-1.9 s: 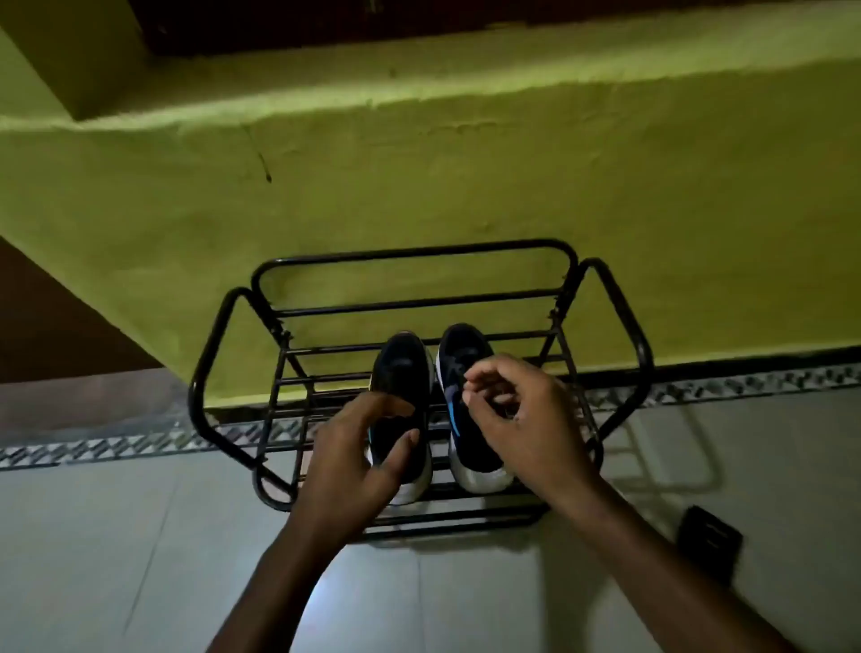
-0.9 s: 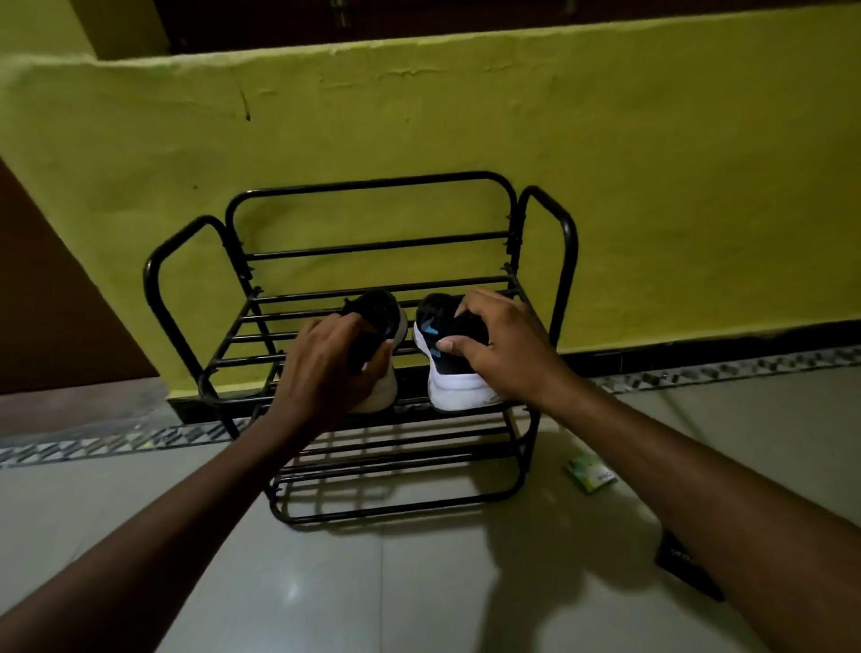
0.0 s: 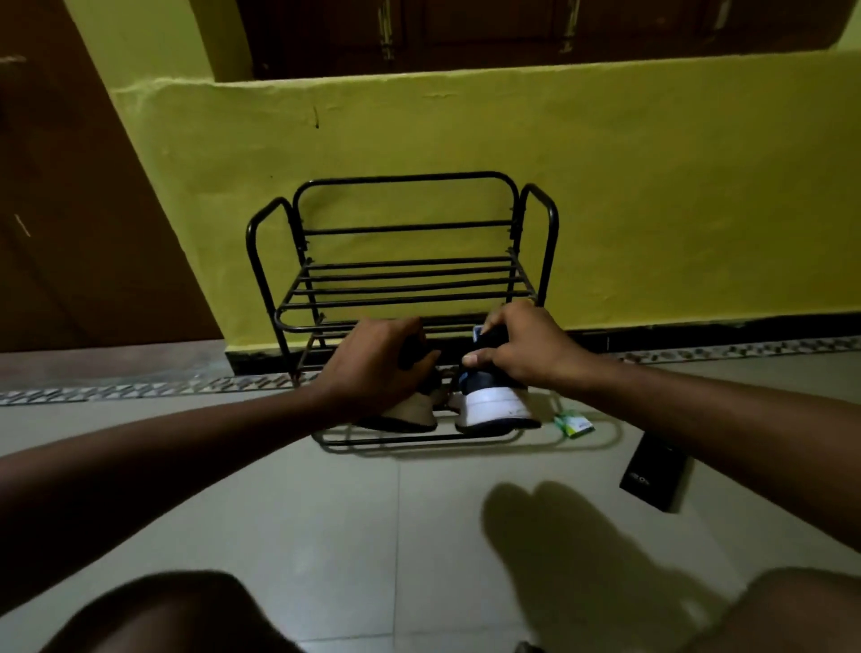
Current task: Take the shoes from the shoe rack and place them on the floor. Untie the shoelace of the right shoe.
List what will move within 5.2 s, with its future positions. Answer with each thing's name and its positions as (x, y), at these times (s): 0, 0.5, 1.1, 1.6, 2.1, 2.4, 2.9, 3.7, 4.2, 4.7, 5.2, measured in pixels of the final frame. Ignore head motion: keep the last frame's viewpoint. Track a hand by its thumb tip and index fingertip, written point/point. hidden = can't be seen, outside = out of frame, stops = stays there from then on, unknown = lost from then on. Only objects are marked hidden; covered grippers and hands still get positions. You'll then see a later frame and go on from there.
black sneaker with white sole: (404, 385) (418, 463) (416, 494) (417, 502) stops
black sneaker with white sole: (492, 382) (474, 460) (463, 493) (464, 496) stops
black shoelace: hidden hidden hidden hidden (466, 474) (466, 473) (464, 474) (461, 457) (458, 457) (458, 465) (464, 467)
left hand: (436, 351)/(423, 347) (444, 434)/(428, 435) (446, 498)/(439, 498) (445, 484)/(435, 488) (465, 488)/(462, 472) (463, 479)/(463, 473) (467, 480)/(466, 474) (456, 445)/(457, 451) (456, 440)/(450, 450) (452, 462)/(454, 463) (463, 463)/(462, 462)
right hand: (459, 358)/(479, 347) (457, 441)/(474, 436) (462, 520)/(458, 508) (473, 497)/(473, 484) (479, 495)/(478, 479) (479, 494)/(479, 482) (480, 494)/(480, 481) (480, 491)/(479, 484) (479, 491)/(478, 484) (479, 497)/(479, 484) (484, 506)/(479, 484)

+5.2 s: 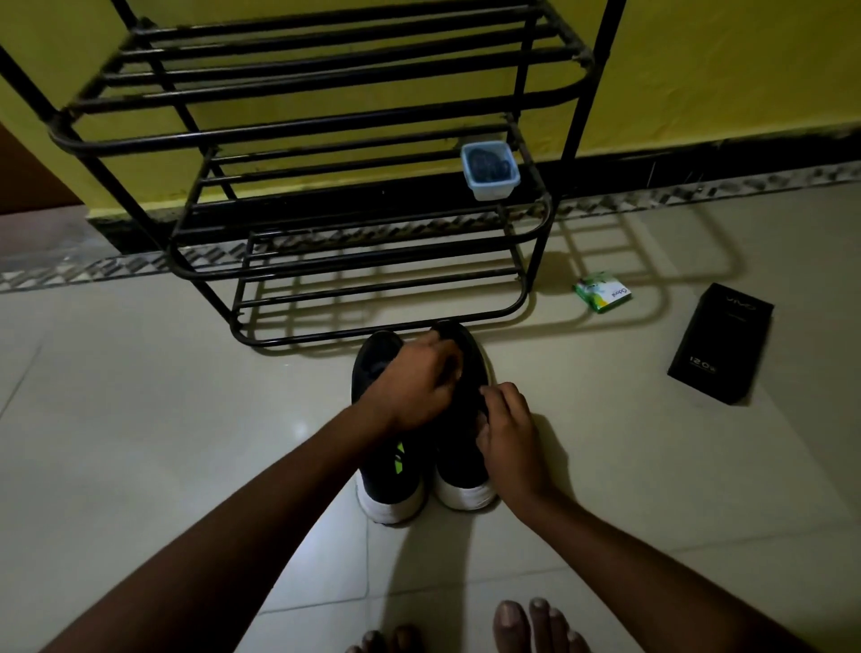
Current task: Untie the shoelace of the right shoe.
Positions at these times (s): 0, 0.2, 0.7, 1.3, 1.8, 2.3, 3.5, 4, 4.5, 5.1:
black shoelace: (456, 377) (456, 382) (458, 383) (467, 373) (474, 371) (471, 376) (495, 383) (490, 374) (499, 377) (488, 383)
left hand: (454, 372)/(452, 370) (436, 396)/(431, 391) (447, 432)/(444, 382) (447, 432)/(447, 373) stops
right hand: (486, 423)/(479, 394) (479, 414)/(479, 394) (469, 410)/(458, 384) (472, 370)/(463, 358) (482, 360)/(476, 369) (477, 368)/(473, 375) (499, 344)/(499, 354) (494, 364)/(502, 382) (496, 339)/(495, 364) (477, 393)/(477, 384)

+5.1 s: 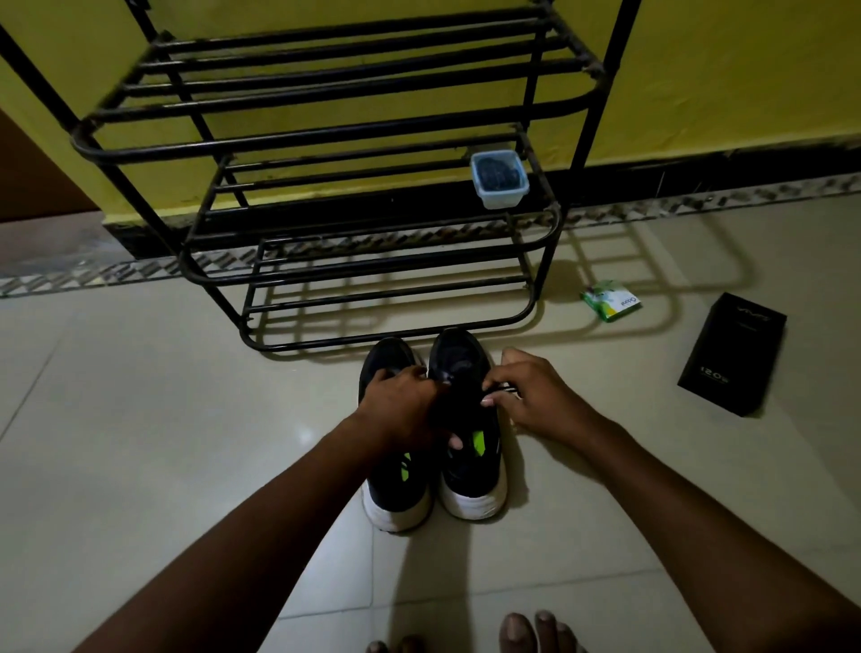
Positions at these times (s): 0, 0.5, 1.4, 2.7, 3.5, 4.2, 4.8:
black shoelace: (495, 390) (510, 403) (491, 391) (464, 385) (468, 385) (482, 368) (498, 361)
left hand: (459, 443)/(456, 383) (470, 411)/(461, 382) (444, 378)/(452, 373) (450, 387)/(445, 379) (461, 428)/(464, 352) (458, 434)/(453, 355) (462, 440)/(455, 359)
right hand: (484, 401)/(484, 391) (507, 396)/(521, 384) (490, 416)/(485, 403) (490, 421)/(488, 400) (483, 413)/(479, 376) (487, 373)/(485, 365) (518, 336)/(514, 341)

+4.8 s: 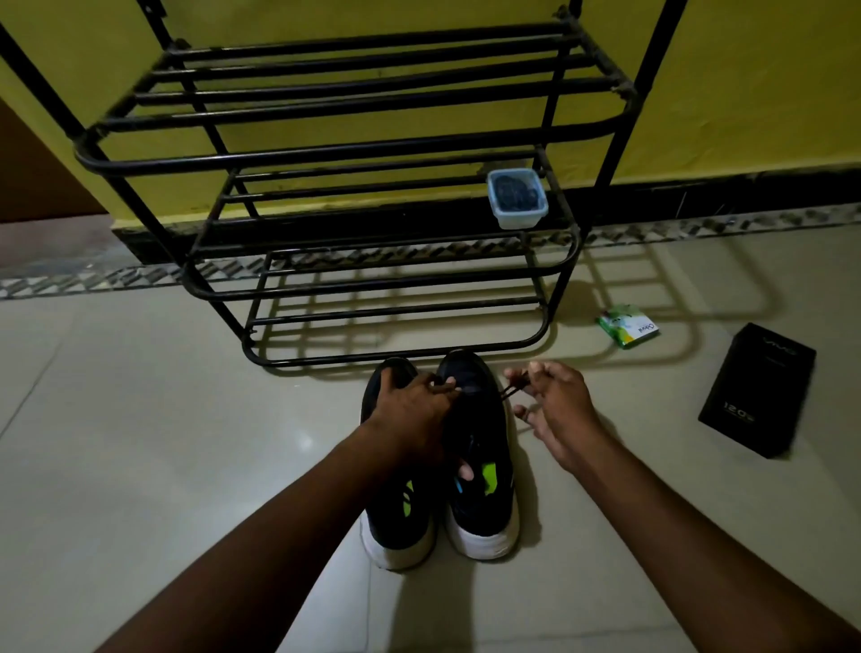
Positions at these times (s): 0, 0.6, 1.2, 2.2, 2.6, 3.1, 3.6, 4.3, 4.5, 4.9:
black shoelace: (510, 390) (508, 397) (515, 401) (493, 417) (506, 415) (480, 402) (464, 397) (474, 418) (475, 409) (480, 392)
left hand: (469, 473)/(464, 383) (468, 464)/(469, 385) (468, 467)/(465, 385) (474, 401)/(471, 385) (468, 405)/(462, 397) (450, 354)/(444, 366) (447, 379)/(444, 381) (465, 464)/(457, 375) (462, 459)/(457, 373) (465, 467)/(459, 376)
right hand: (531, 363)/(527, 369) (510, 370)/(507, 379) (513, 381)/(545, 393) (492, 441)/(494, 422) (496, 438)/(496, 422) (496, 441)/(493, 423) (497, 440)/(494, 422) (494, 439)/(492, 417) (489, 432)/(478, 394) (491, 386)/(488, 383)

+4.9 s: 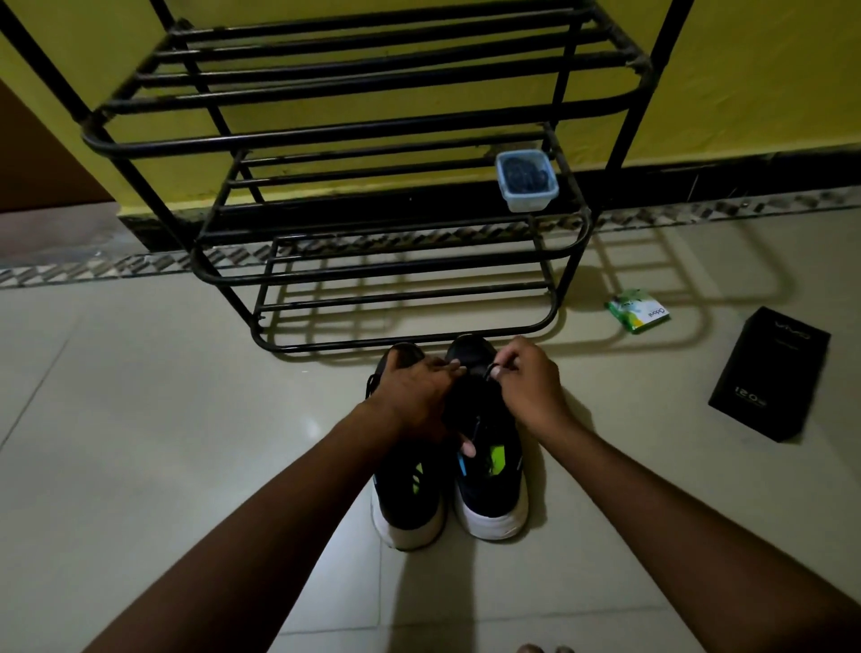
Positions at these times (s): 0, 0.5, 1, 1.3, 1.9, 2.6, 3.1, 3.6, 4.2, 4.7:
black shoelace: (488, 377) (512, 365) (509, 361) (500, 390) (514, 395) (520, 389) (519, 380) (537, 387) (523, 394) (524, 392)
left hand: (474, 451)/(467, 361) (476, 449)/(467, 364) (476, 450)/(468, 365) (476, 450)/(468, 365) (476, 450)/(466, 363) (473, 445)/(469, 364) (474, 448)/(465, 363) (476, 450)/(466, 364) (484, 388)/(477, 371) (464, 370)/(458, 371)
right hand: (500, 371)/(496, 368) (530, 333)/(522, 346) (526, 332)/(518, 346) (491, 391)/(501, 395) (498, 399)/(509, 398) (508, 340)/(516, 355) (516, 363)/(543, 373) (545, 361)/(567, 367) (491, 412)/(498, 403) (498, 422)/(496, 404)

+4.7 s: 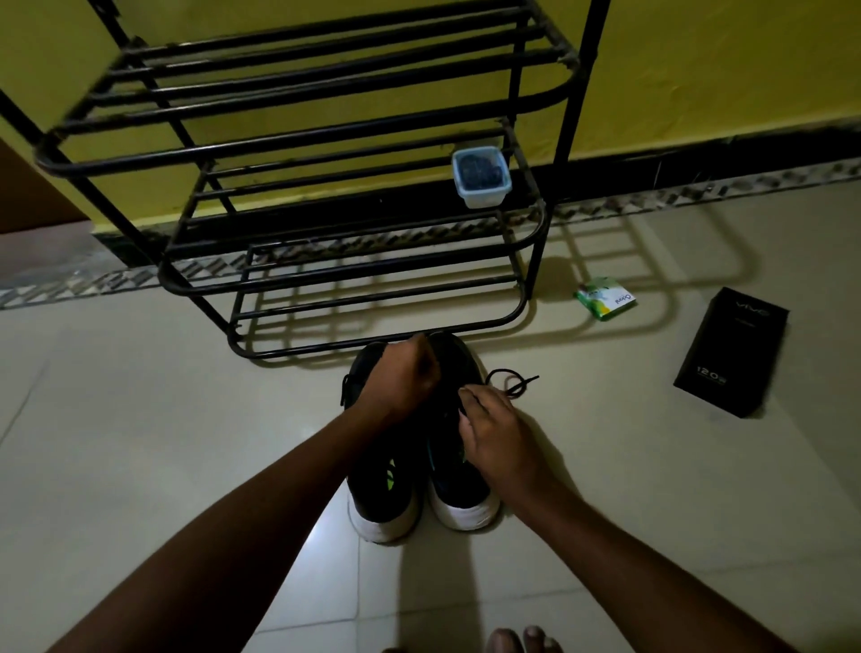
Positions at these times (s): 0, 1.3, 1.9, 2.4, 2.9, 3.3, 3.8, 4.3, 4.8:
black shoelace: (491, 382) (458, 386) (442, 380) (443, 376) (431, 367) (437, 384) (416, 380) (444, 385) (444, 381)
left hand: (431, 365)/(426, 366) (445, 388)/(428, 374) (434, 344)/(411, 339) (438, 357)/(427, 348) (417, 323)/(417, 332) (432, 384)/(420, 359) (395, 371)/(400, 376) (436, 437)/(429, 359) (440, 437)/(431, 358)
right hand: (465, 413)/(465, 396) (471, 416)/(472, 398) (471, 415)/(471, 398) (472, 415)/(473, 397) (473, 413)/(473, 396) (471, 414)/(473, 398) (471, 414)/(474, 400) (461, 399)/(454, 371) (452, 374)/(439, 371)

